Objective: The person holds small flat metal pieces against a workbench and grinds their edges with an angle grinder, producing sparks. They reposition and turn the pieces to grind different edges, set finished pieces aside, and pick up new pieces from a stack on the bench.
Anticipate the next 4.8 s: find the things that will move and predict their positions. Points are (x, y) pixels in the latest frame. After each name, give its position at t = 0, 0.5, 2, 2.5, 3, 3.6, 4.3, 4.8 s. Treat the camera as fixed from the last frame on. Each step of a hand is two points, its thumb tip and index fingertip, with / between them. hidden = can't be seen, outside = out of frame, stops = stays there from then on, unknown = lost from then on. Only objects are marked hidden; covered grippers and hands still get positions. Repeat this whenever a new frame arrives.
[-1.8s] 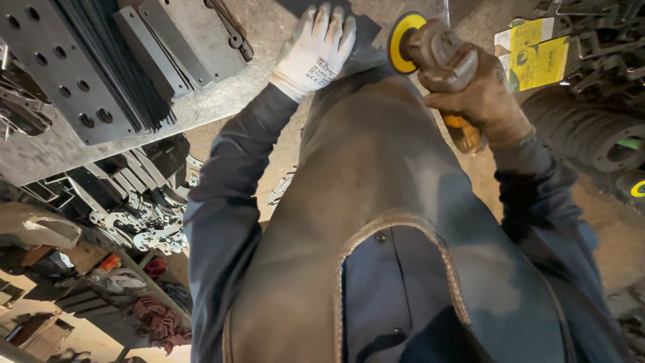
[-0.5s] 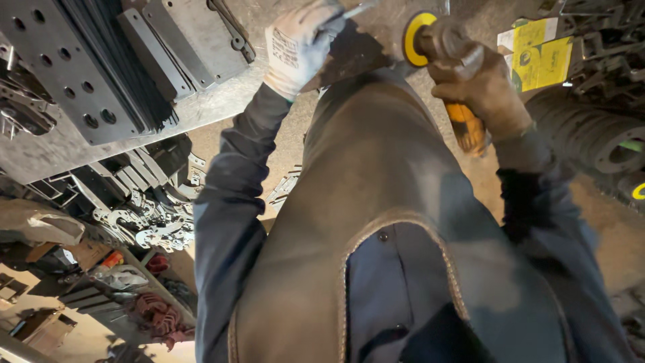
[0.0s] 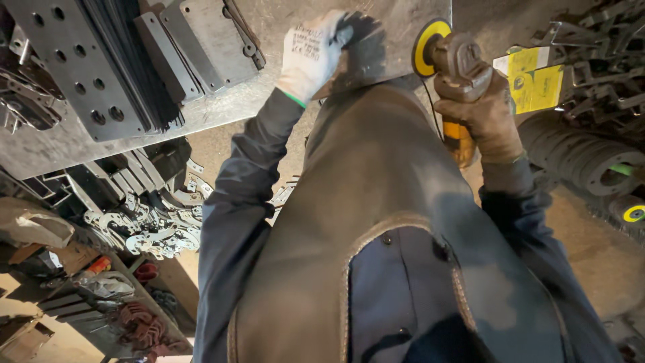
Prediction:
angle grinder with yellow disc: (460, 86) (429, 65) (441, 67) (444, 69) (448, 66) (450, 65) (458, 91) (439, 89)
notched flat steel plate: (348, 26) (364, 43) (370, 47) (369, 49) (367, 50) (363, 52) (342, 71) (374, 76)
left hand: (348, 30)/(343, 21) (343, 56)/(354, 37) (345, 63)/(348, 46) (340, 67)/(347, 49) (338, 67)/(343, 50) (335, 67)/(337, 53) (355, 60)/(354, 54) (365, 81)/(377, 67)
right hand: (437, 107)/(449, 76) (408, 93)/(429, 38) (416, 88)/(432, 48) (420, 86)/(438, 43) (426, 84)/(443, 43) (426, 82)/(434, 50) (438, 108)/(448, 78) (422, 118)/(438, 76)

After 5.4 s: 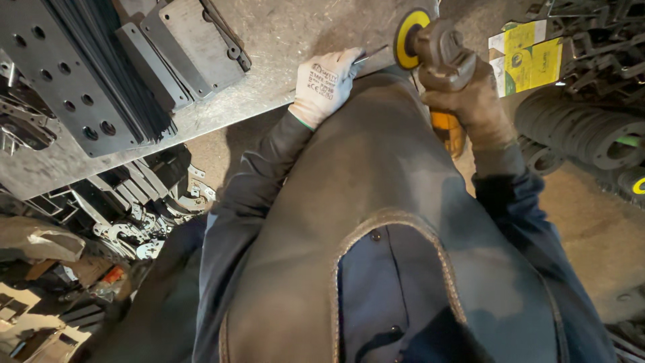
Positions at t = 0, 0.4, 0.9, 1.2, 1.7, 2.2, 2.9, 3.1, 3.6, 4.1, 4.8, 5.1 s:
angle grinder with yellow disc: (443, 73) (429, 70) (440, 73) (442, 67) (427, 58) (422, 47) (422, 44) (398, 49) (421, 39) (429, 49) (415, 56) (421, 54)
notched flat steel plate: (361, 63) (361, 63) (344, 49) (331, 32) (354, 39) (350, 37) (340, 47) (336, 49) (335, 47) (313, 55) (348, 51) (354, 58)
left hand: (353, 67)/(358, 55) (352, 70)/(360, 54) (347, 55)/(343, 44) (326, 41)/(317, 28) (346, 57)/(346, 34) (329, 63)/(335, 44) (318, 65)/(319, 51) (317, 64)/(323, 48) (310, 73)/(308, 61) (291, 67)/(281, 66) (338, 55)/(341, 49) (345, 63)/(346, 56)
right hand: (420, 100)/(428, 67) (409, 99)/(434, 46) (420, 94)/(432, 60) (421, 92)/(438, 57) (407, 90)/(439, 27) (404, 71)/(403, 40) (404, 78)/(408, 42) (392, 85)/(395, 36) (405, 60)/(400, 40) (409, 73)/(420, 41) (400, 89)/(430, 31) (407, 82)/(412, 41)

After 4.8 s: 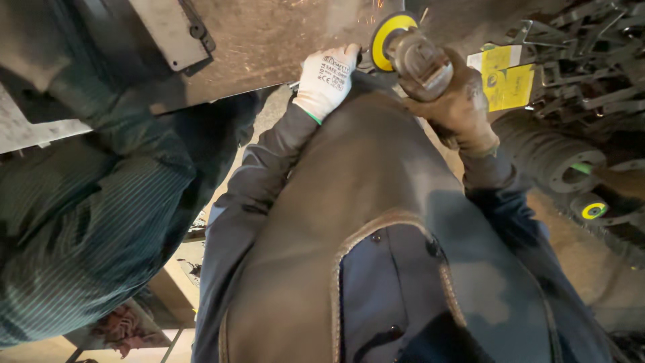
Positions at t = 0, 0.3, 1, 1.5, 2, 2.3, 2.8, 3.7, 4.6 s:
angle grinder with yellow disc: (422, 73) (430, 72) (422, 78) (435, 82) (432, 74) (418, 54) (418, 49) (431, 67) (431, 72)
notched flat steel plate: (358, 58) (363, 66) (356, 76) (304, 61) (308, 67) (341, 58) (348, 60) (354, 70) (294, 75)
left hand: (348, 62)/(351, 56) (354, 70)/(356, 64) (344, 80)/(351, 61) (286, 44)/(291, 37) (315, 61)/(316, 44) (341, 69)/(341, 57) (348, 70)/(348, 51) (346, 79)/(347, 61) (265, 67)/(303, 38)
right hand: (405, 102)/(439, 51) (413, 97)/(422, 59) (407, 110)/(423, 65) (417, 101)/(429, 78) (414, 99)/(424, 66) (397, 87)/(426, 33) (393, 81)/(419, 33) (413, 92)/(416, 54) (416, 96)/(420, 67)

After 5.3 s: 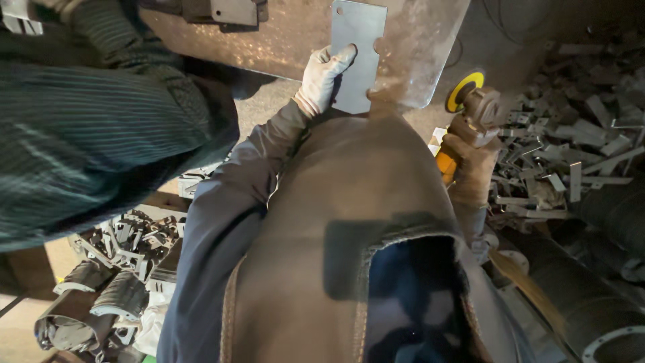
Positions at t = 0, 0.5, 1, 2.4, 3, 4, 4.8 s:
angle grinder with yellow disc: (471, 125) (460, 122) (458, 114) (405, 107) (409, 120) (396, 99) (395, 81)
notched flat steel plate: (356, 56) (353, 28) outside outside (332, 20) (349, 16) (350, 25)
left hand: (352, 49)/(362, 53) (343, 13)/(360, 28) outside outside (313, 24)/(315, 15) (307, 18)/(318, 2) (317, 24)/(335, 5)
right hand: (450, 140)/(459, 122) (439, 135)/(449, 114) (432, 129)/(457, 91) (369, 125)/(376, 112) (380, 130)/(402, 110) (366, 113)/(385, 91) (362, 92)/(396, 67)

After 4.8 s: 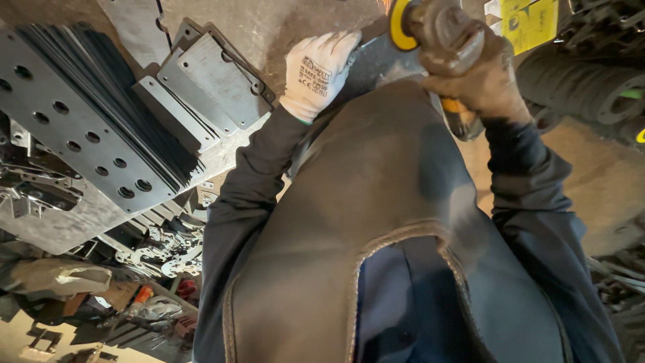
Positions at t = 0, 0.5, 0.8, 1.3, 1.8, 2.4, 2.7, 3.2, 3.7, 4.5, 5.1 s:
angle grinder with yellow disc: (448, 54) (465, 48) (434, 54) (458, 44) (475, 57) (478, 64) (475, 64) (471, 63) (491, 66) (508, 22) (485, 57)
notched flat steel plate: (377, 40) (366, 15) (361, 35) (379, 31) (352, 28) (370, 8) outside outside outside hidden hidden
left hand: (348, 58)/(355, 34) (337, 39)/(335, 18) (353, 47)/(355, 31) (346, 62)/(357, 35) (321, 50)/(311, 36) (330, 40)/(332, 38) outside outside (341, 26)/(328, 14) (521, 103)/(526, 65) (505, 108)/(489, 76)
right hand: (423, 84)/(441, 41) (440, 72)/(458, 45) (413, 90)/(447, 27) (427, 75)/(440, 36) (451, 76)/(460, 53) (466, 69)/(475, 36) (451, 88)/(465, 49) (443, 88)/(457, 48) (467, 88)/(479, 55) (479, 72)/(516, 16) (477, 114)/(485, 75)

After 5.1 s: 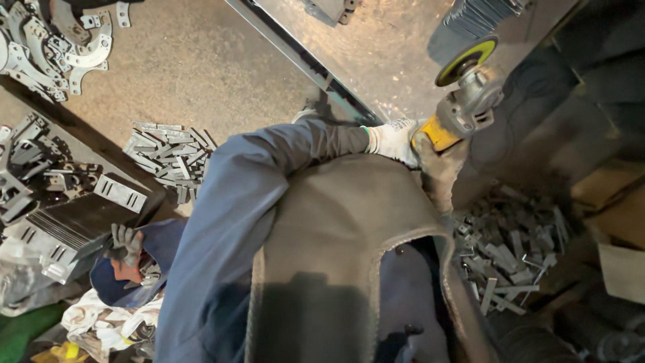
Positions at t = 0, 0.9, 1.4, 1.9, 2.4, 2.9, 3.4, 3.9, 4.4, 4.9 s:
angle grinder with yellow disc: (460, 109) (455, 75) (444, 97) (439, 120) (429, 127) (419, 122) (411, 120) (400, 111) (406, 114) (409, 109)
notched flat steel plate: (328, 6) (328, 6) outside outside (365, 62) (372, 77) (355, 73) (356, 95) stops
left hand: (424, 163)/(436, 138) (390, 123)/(410, 108) unknown
right hand: (422, 135)/(450, 117) (423, 79)/(447, 61) (417, 93)/(438, 84) (410, 116)/(429, 110) (400, 128)/(425, 123) (389, 126)/(405, 119) (383, 125)/(407, 117) (375, 126)/(413, 107) (381, 122)/(408, 106) (383, 118)/(407, 100)

